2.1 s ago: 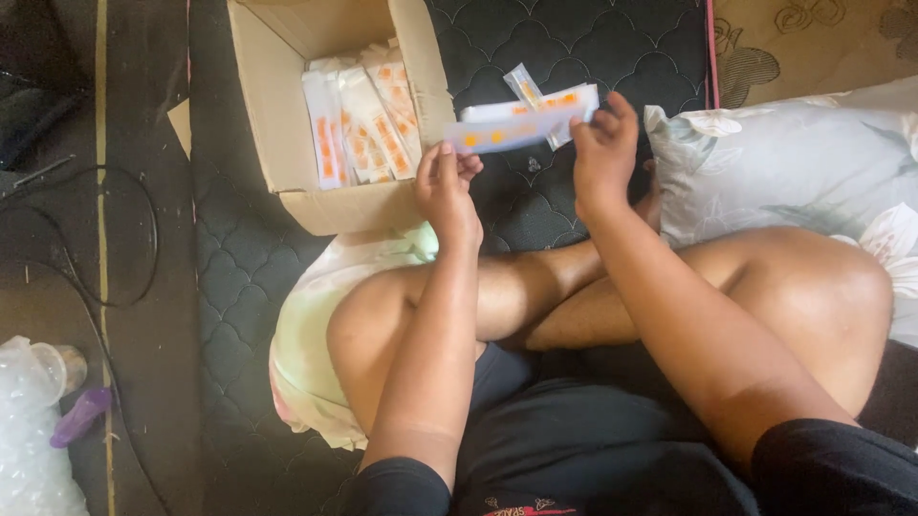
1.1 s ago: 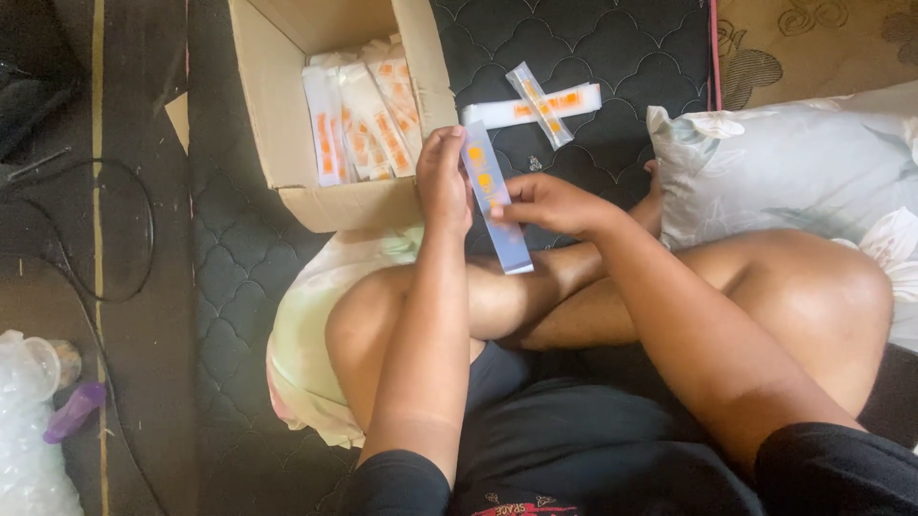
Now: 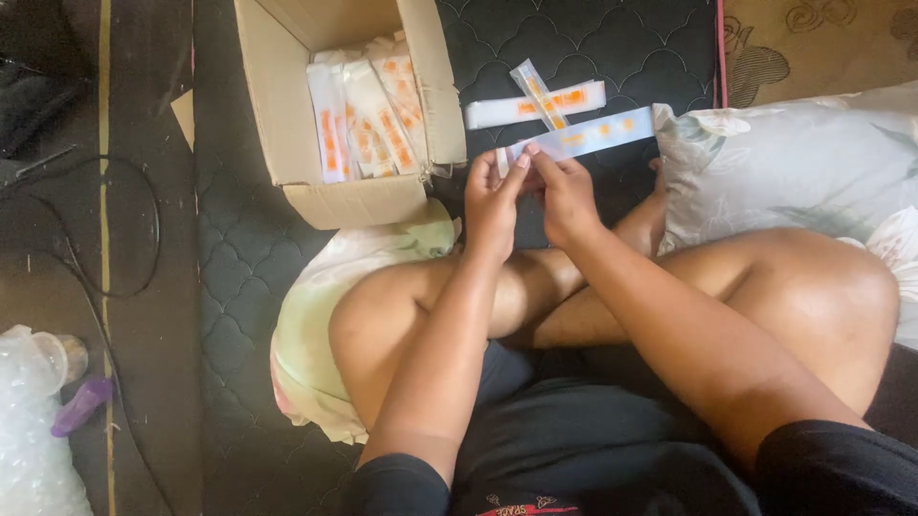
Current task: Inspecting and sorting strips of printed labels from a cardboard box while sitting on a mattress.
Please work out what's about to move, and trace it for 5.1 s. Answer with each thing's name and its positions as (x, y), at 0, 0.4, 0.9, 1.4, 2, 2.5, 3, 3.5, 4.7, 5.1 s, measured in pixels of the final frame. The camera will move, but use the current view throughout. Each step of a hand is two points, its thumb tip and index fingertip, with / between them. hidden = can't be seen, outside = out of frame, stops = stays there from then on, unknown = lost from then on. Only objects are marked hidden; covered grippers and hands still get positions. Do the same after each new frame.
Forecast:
translucent plastic strip with orange print: (577, 140) (541, 136) (514, 123) (518, 121) (545, 145) (540, 136) (496, 128) (498, 128) (467, 174) (466, 176)
left hand: (525, 156)/(512, 153) (488, 149)/(480, 144) (455, 142)/(448, 139) (452, 140)/(450, 138) (493, 173)/(489, 148) (496, 159)/(484, 152) (447, 151)/(441, 154) (440, 145)/(443, 154) (447, 118)/(450, 127) (445, 116)/(450, 124)
right hand: (530, 147)/(529, 162) (522, 145)/(524, 156) (592, 106)/(577, 108) (599, 100)/(583, 104) (521, 147)/(524, 149) (520, 149)/(525, 151) (574, 113)/(570, 114) (575, 117)/(576, 110) (496, 234)/(493, 233) (493, 259)/(488, 252)

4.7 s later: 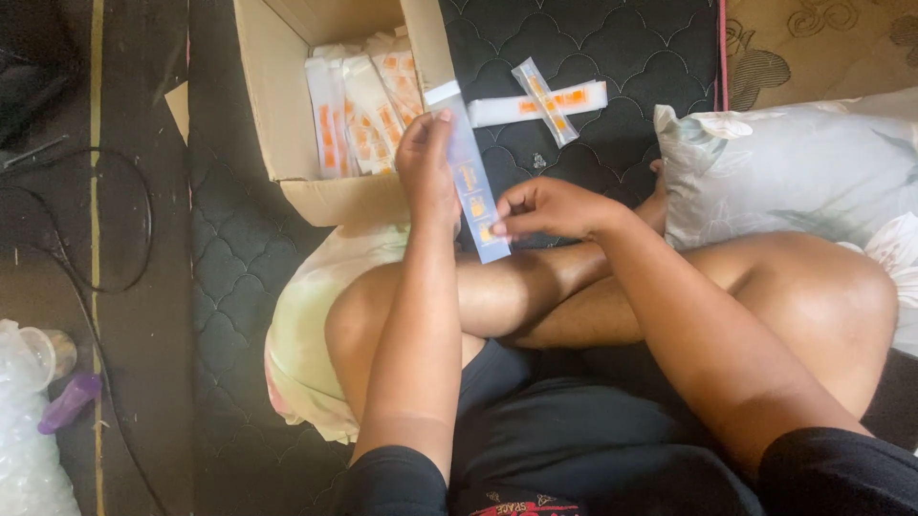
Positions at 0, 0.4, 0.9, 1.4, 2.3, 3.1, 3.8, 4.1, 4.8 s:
translucent plastic strip with orange print: (468, 172) (467, 174) (514, 147) (552, 132) (527, 107) (520, 111) (518, 189) (505, 195) (486, 207)
left hand: (448, 115)/(451, 124) (447, 113)/(451, 122) (440, 123)/(473, 128) (497, 150)/(504, 158) (443, 140)/(448, 138) (438, 135)/(441, 132) (501, 148)/(505, 151) (482, 140)/(484, 146) (455, 126)/(456, 132)
right hand: (496, 234)/(493, 232) (493, 258)/(487, 251) (490, 199)/(501, 216) (516, 157)/(526, 174) (575, 111)/(574, 113) (572, 113)/(575, 110) (515, 153)/(517, 168) (499, 179)/(506, 189) (495, 261)/(500, 262)

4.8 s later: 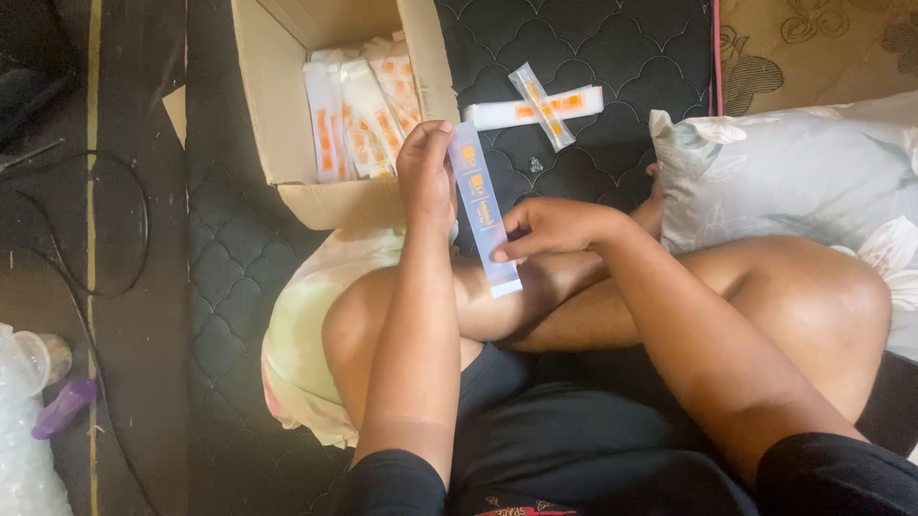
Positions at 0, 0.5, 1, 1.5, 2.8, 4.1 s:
translucent plastic strip with orange print: (483, 209) (483, 212) (543, 141) (518, 132) (527, 145) (500, 125)
left hand: (452, 129)/(454, 135) (456, 128)/(458, 134) (466, 149)/(490, 155) (456, 155)/(452, 149) (479, 155)/(478, 156) (432, 150)/(428, 153)
right hand: (492, 263)/(497, 264) (491, 269)/(496, 269) (512, 163)/(519, 190) (528, 142)/(523, 150) (519, 157)/(515, 163) (551, 124)/(557, 116)

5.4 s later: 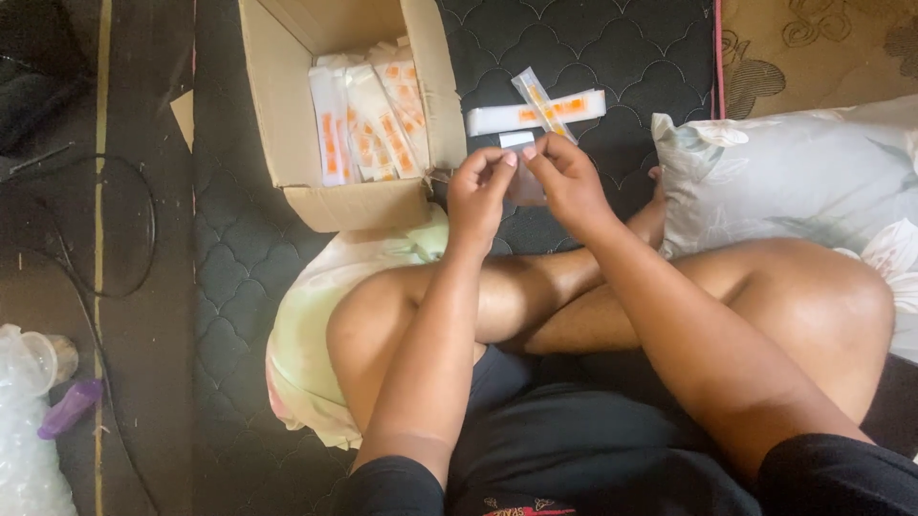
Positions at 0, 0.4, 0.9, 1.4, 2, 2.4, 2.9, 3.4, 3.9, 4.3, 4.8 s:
translucent plastic strip with orange print: (522, 172) (499, 178) (456, 175) (465, 180) (561, 136) (545, 128) (531, 114) (529, 113) (515, 174) (518, 189) (491, 206)
left hand: (511, 155)/(516, 158) (482, 142)/(486, 142) (423, 114)/(425, 113) (439, 117)/(441, 112) (513, 160)/(518, 162) (474, 155)/(482, 161) (450, 150)/(456, 150) (443, 144)/(449, 142) (480, 148)/(486, 149) (504, 154)/(508, 160) (445, 138)/(446, 138)
right hand: (530, 152)/(531, 167) (514, 174)/(510, 185) (490, 251)/(491, 251) (484, 257)/(482, 258) (520, 155)/(528, 190) (543, 143)/(538, 157) (590, 113)/(580, 119) (586, 114)/(576, 119) (556, 127)/(559, 118) (527, 153)/(525, 175) (493, 213)/(495, 222)

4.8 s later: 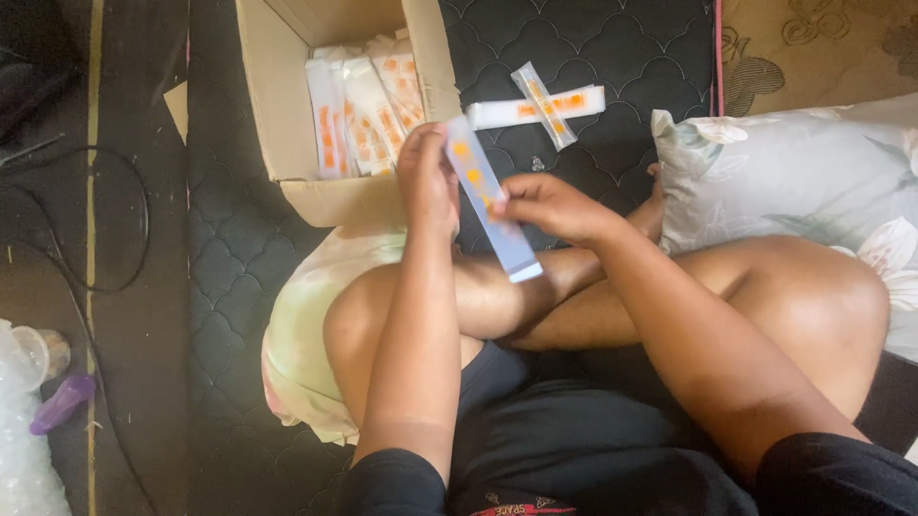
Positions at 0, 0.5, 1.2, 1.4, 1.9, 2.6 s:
translucent plastic strip with orange print: (491, 201) (475, 202) (547, 139) (537, 140) (507, 117) (514, 114)
left hand: (445, 132)/(446, 132) (426, 126)/(431, 129) (509, 158)/(505, 152) (492, 154)/(489, 150) (444, 139)/(440, 136) (451, 134)/(445, 126)
right hand: (493, 208)/(495, 217) (489, 256)/(496, 260) (519, 152)/(528, 179) (518, 148)/(519, 169) (578, 111)/(573, 114) (599, 104)/(587, 99)

